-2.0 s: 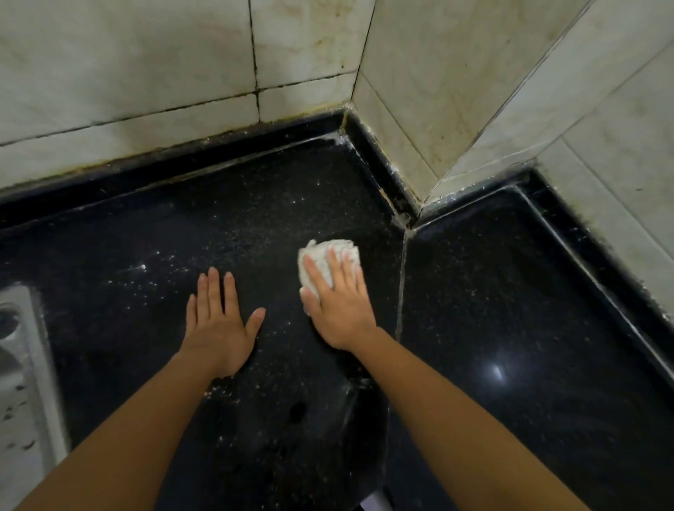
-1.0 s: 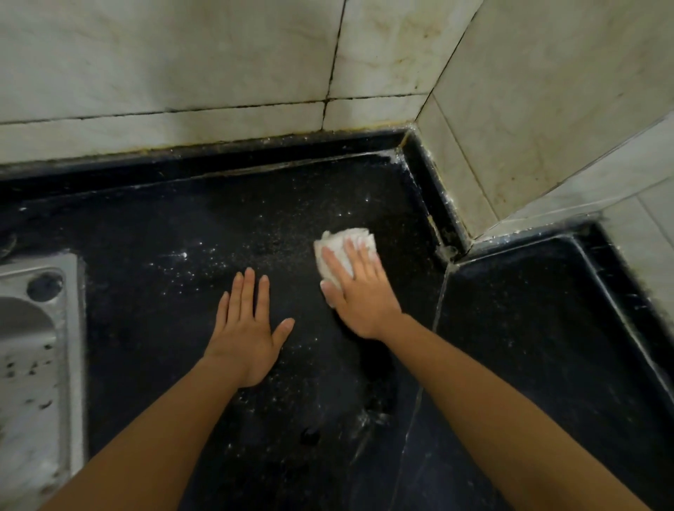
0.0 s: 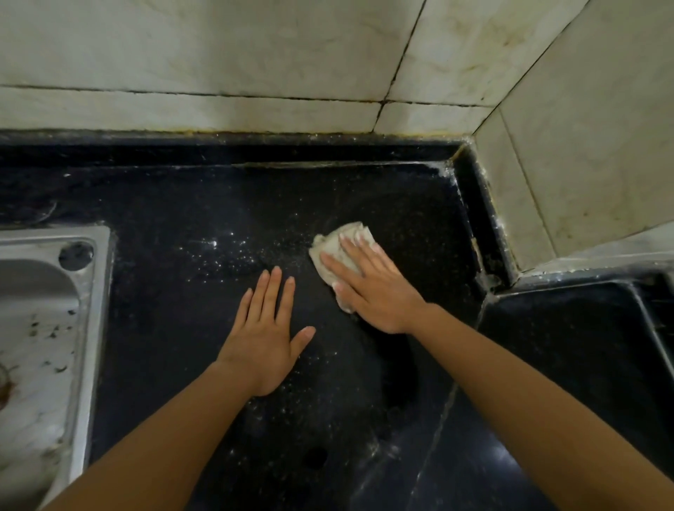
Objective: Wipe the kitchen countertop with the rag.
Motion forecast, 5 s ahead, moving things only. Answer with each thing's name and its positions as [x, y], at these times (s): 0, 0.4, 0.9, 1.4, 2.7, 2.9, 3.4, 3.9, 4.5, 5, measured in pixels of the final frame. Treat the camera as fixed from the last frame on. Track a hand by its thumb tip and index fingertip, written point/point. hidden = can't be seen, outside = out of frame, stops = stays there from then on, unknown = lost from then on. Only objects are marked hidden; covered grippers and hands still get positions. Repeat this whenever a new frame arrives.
white rag: [341, 257] [436, 198] [321, 205] [418, 190] [324, 360] [310, 375] [370, 223] [267, 372] [323, 214] [242, 372]
left hand: [312, 323]/[287, 273] [309, 323]/[284, 272] [312, 323]/[288, 272] [310, 323]/[285, 271] [215, 353]/[198, 300] [158, 345]/[131, 303] [165, 354]/[144, 306] stops
right hand: [337, 280]/[325, 248] [414, 206]/[426, 186] [302, 225]/[299, 193] [389, 190]/[411, 174] [303, 401]/[303, 349] [304, 425]/[294, 373] [343, 237]/[359, 209] [261, 418]/[249, 372] [299, 233]/[310, 203] [246, 418]/[224, 377]

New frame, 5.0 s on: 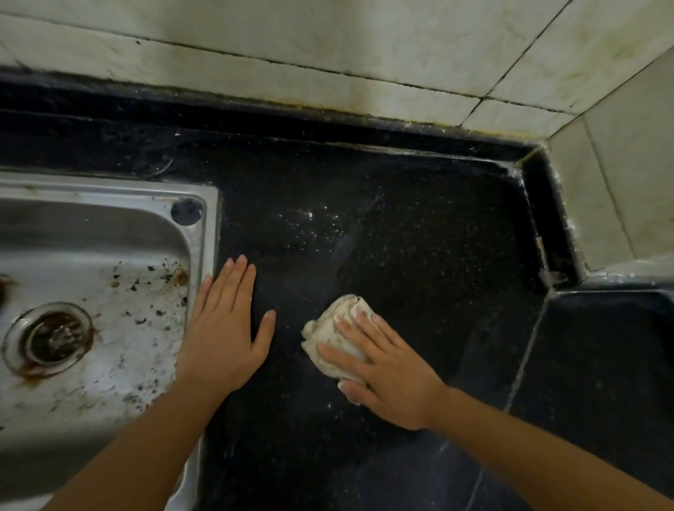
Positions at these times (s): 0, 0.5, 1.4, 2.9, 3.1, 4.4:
white rag: [338, 335] [382, 188] [380, 182] [252, 206] [352, 185] [255, 386]
left hand: [271, 310]/[248, 268] [270, 309]/[247, 267] [254, 304]/[238, 268] [262, 302]/[221, 259] [262, 302]/[220, 258] [202, 370]/[193, 323]
right hand: [342, 377]/[322, 338] [368, 207]/[369, 178] [359, 199]/[367, 172] [254, 237]/[236, 203] [336, 206]/[340, 177] [243, 435]/[226, 389]

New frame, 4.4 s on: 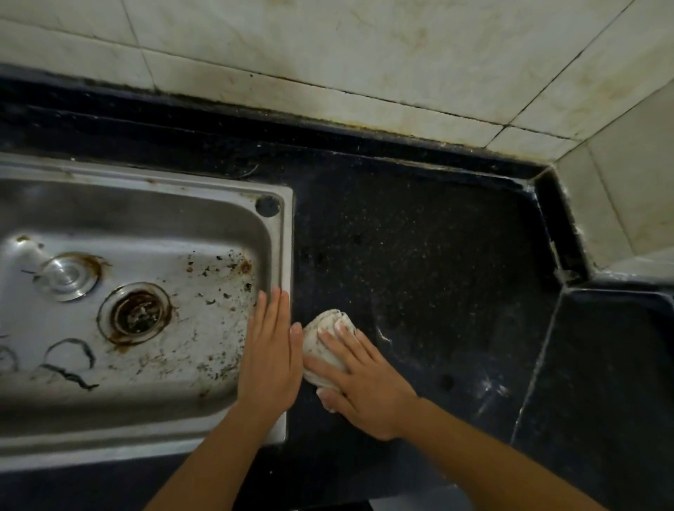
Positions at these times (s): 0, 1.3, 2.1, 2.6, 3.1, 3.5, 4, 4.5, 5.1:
white rag: [329, 346] [423, 295] [536, 381] [431, 397] [536, 387] [550, 349] [466, 421] [494, 336] [398, 422]
left hand: [295, 324]/[282, 290] [300, 324]/[283, 290] [307, 351]/[287, 313] [316, 368]/[289, 327] stops
right hand: [321, 385]/[305, 346] [391, 302]/[412, 279] [507, 383]/[526, 364] [405, 418]/[410, 374] [508, 393]/[525, 369] [519, 348]/[539, 334] [435, 442]/[445, 412] [463, 344]/[482, 319] [371, 459]/[381, 409]

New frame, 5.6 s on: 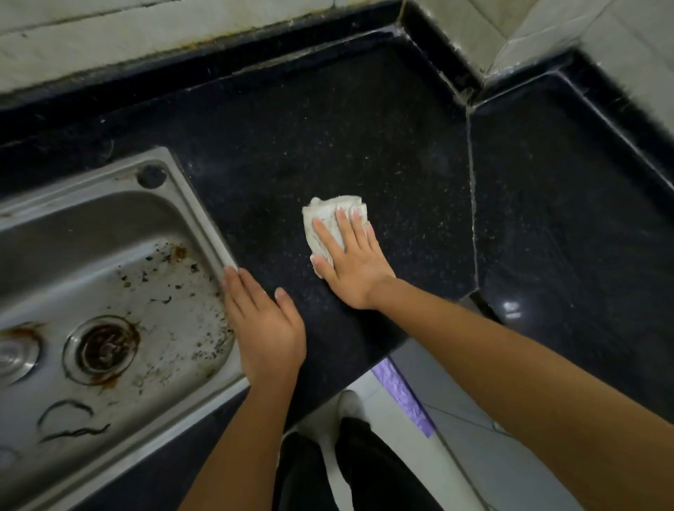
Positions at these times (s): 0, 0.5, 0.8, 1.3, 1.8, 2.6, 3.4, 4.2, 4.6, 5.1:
white rag: [334, 224] [446, 260] [471, 264] [329, 325] [250, 199] [290, 297] [434, 187] [269, 225] [379, 275] [358, 259]
left hand: [276, 291]/[237, 273] [280, 291]/[237, 274] [280, 292]/[238, 275] [266, 294]/[236, 270] [254, 301]/[236, 271] [239, 302]/[219, 276] [252, 298]/[223, 274] [254, 299]/[226, 276] [254, 298]/[224, 275] [254, 339]/[231, 313]
right hand: [317, 255]/[320, 218] [425, 279]/[437, 249] [439, 276]/[464, 252] [326, 374]/[315, 328] [243, 227]/[235, 194] [292, 336]/[278, 301] [412, 203]/[424, 181] [269, 260]/[254, 225] [375, 305]/[366, 271] [344, 288]/[335, 254]

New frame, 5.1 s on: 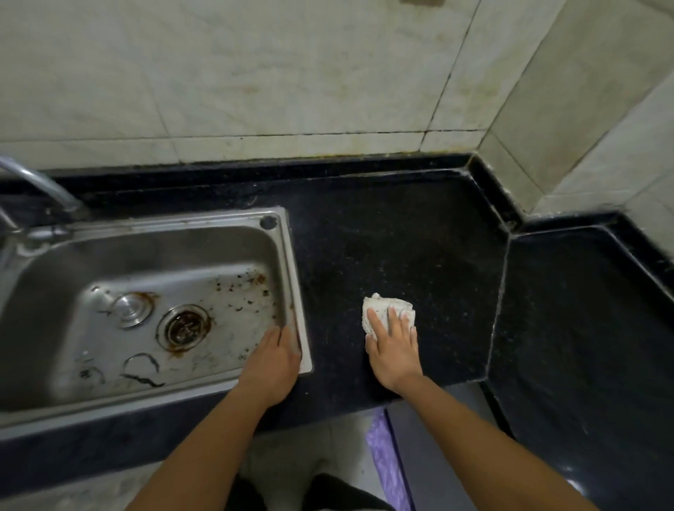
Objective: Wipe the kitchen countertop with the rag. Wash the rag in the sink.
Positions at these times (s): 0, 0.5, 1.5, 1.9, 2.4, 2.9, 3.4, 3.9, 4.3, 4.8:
white rag: [388, 315] [241, 284] [106, 252] [106, 254] [104, 254] [125, 254] [133, 257] [134, 251] [130, 251] [113, 254]
small chrome faucet handle: [58, 231] [58, 231] [54, 220] [49, 228] [43, 225] stops
left hand: [295, 343]/[285, 321] [170, 311]/[177, 309] [54, 222]/[54, 204] [59, 244]/[51, 211] [58, 251]/[49, 233] [100, 241]/[109, 248] [111, 244]/[117, 235] [107, 229]/[114, 229] [112, 235]/[120, 237] [108, 244]/[107, 241]
right hand: [370, 333]/[371, 307] [247, 270]/[239, 278] [112, 237]/[102, 241] [109, 241]/[101, 241] [97, 234]/[101, 245] [130, 241]/[136, 245] [148, 243]/[149, 252] [134, 247]/[149, 243] [126, 251]/[138, 241] [108, 236]/[121, 239]

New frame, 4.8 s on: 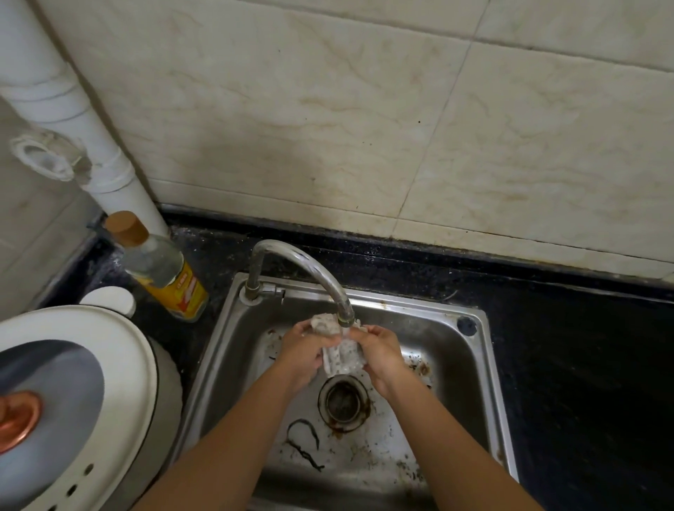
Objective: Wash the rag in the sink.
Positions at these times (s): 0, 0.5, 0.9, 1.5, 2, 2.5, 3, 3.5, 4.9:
left hand: [343, 339]/[329, 324] [312, 311]/[325, 323] [341, 330]/[344, 320] [318, 314]/[326, 324] [322, 307]/[335, 325] [320, 321]/[326, 321] [323, 310]/[336, 330] [322, 313]/[328, 317] [333, 318]/[335, 328]
right hand: [340, 327]/[347, 331] [338, 331]/[328, 335] [351, 332]/[335, 333] [336, 328]/[329, 333] [332, 320]/[328, 338] [336, 331]/[330, 333] [339, 316]/[330, 332] [340, 334]/[336, 326] [346, 323]/[339, 322]

